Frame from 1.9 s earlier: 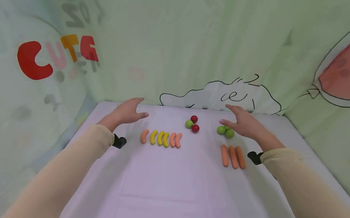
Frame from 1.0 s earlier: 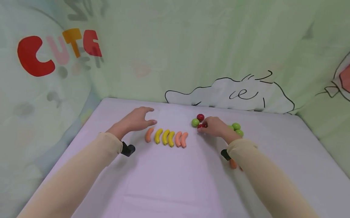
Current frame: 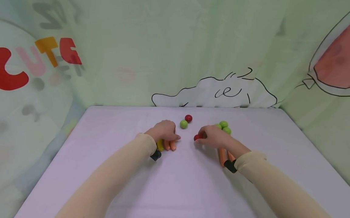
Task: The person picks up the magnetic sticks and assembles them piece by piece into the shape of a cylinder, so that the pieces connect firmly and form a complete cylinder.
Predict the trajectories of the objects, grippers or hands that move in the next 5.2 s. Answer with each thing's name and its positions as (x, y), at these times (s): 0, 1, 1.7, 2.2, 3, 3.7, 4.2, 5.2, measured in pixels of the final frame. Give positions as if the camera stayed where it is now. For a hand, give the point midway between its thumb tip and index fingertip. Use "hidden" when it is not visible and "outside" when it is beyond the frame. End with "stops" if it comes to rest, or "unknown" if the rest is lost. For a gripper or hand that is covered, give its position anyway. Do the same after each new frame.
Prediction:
red magnetic ball: (197, 138) (198, 142) (194, 149) (191, 149) (188, 149) (186, 150) (186, 152) (184, 153)
curved pink magnetic stick: (173, 145) (177, 150) (181, 164) (181, 164) (183, 164) (188, 166) stops
left hand: (184, 138) (190, 142) (191, 158) (192, 158) (192, 158) (191, 156) stops
right hand: (205, 140) (206, 144) (202, 149) (199, 150) (197, 150) (194, 150) (197, 149) (205, 169)

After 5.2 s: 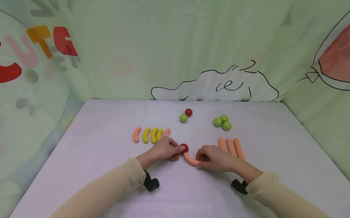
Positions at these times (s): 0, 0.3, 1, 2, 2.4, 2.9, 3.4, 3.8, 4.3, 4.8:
red magnetic ball: (184, 148) (184, 151) (184, 157) (184, 159) stops
curved pink magnetic stick: (190, 160) (194, 159) (194, 158) (195, 155) stops
curved pink magnetic stick: (166, 133) (166, 133) (166, 133) (166, 133) (166, 133) (166, 133) (167, 140) (174, 147) (173, 154) (174, 154)
left hand: (190, 150) (190, 150) (189, 159) (189, 163) (181, 145) (176, 129) (175, 130) (181, 139) (182, 147) (183, 151)
right hand: (205, 165) (207, 159) (209, 154) (203, 152) stops

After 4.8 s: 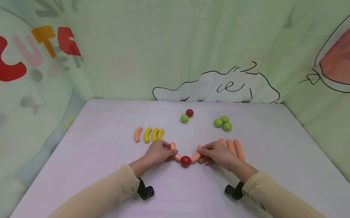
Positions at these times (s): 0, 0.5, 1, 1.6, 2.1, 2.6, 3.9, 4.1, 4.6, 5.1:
red magnetic ball: (185, 161) (178, 163) (177, 163) (175, 165) (174, 167) (174, 167) (174, 167) (174, 167) (174, 167) (170, 168)
red magnetic ball: (190, 113) (190, 113) (190, 113) (190, 113) (190, 113) (190, 113) (199, 149) (196, 153) (198, 159) (197, 167)
curved pink magnetic stick: (197, 156) (192, 161) (190, 163) (189, 165) (189, 167) (189, 167) (189, 167) (189, 167) (189, 170) (184, 176)
curved pink magnetic stick: (175, 154) (171, 151) stops
left hand: (184, 151) (181, 148) (180, 153) (180, 154) stops
right hand: (205, 153) (202, 158) (204, 162) (204, 162) (205, 128) (197, 113) (206, 150) (204, 154) (205, 160) (205, 167)

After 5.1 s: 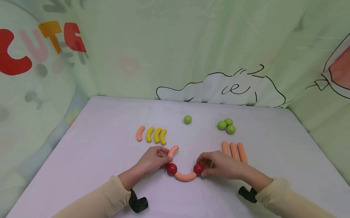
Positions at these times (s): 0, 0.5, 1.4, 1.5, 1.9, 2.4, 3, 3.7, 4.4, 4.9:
red magnetic ball: (172, 169) (169, 169) (168, 170) (168, 170) (168, 170) (168, 170) (168, 170) (168, 170) (170, 174) (169, 176)
green magnetic ball: (188, 119) (188, 119) (188, 119) (188, 119) (188, 119) (187, 120) (191, 143) (184, 149) (181, 149) (179, 150)
right hand: (207, 170) (205, 173) (206, 160) (206, 148) (200, 122) (197, 120) (201, 144) (193, 151) (193, 148) (207, 176)

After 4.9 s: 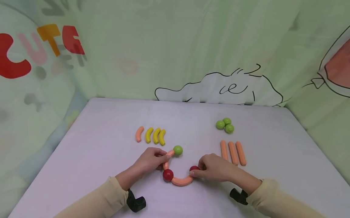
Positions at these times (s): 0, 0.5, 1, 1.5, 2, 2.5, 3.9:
red magnetic ball: (168, 176) (187, 175) (190, 175) (195, 173) (203, 166) (202, 166) (205, 160)
red magnetic ball: (194, 170) (199, 154) (197, 152) (195, 149) (189, 145) (185, 146) (185, 146)
green magnetic ball: (178, 150) (172, 152) (171, 155) (171, 159) (176, 167) (176, 169) (181, 170)
curved pink magnetic stick: (182, 182) (199, 169) (200, 168) (201, 162) (200, 153) (198, 151) (198, 150)
curved pink magnetic stick: (167, 158) (174, 168) (175, 170) (179, 173) (190, 175) (190, 175) (197, 174)
left hand: (177, 158) (183, 167) (183, 172) (185, 176) (186, 180) (179, 177) (183, 171)
right hand: (205, 175) (210, 158) (212, 162) (211, 164) (209, 154) (210, 160) (211, 161)

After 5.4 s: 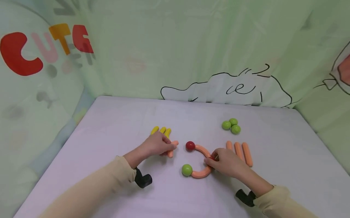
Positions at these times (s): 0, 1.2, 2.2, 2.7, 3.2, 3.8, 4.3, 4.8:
red magnetic ball: (190, 146) (190, 146) (187, 149) (186, 150) (184, 152) (181, 155) stops
green magnetic ball: (187, 170) (187, 170) (192, 175) (192, 176) (192, 178) (192, 181) stops
curved pink magnetic stick: (203, 150) (204, 151) (201, 150) (200, 150) (198, 152) (194, 153) stops
curved pink magnetic stick: (171, 148) (180, 153) (183, 163) (183, 164) (182, 167) (180, 171) stops
left hand: (181, 149) (190, 154) (192, 163) (191, 165) (188, 166) (186, 170) stops

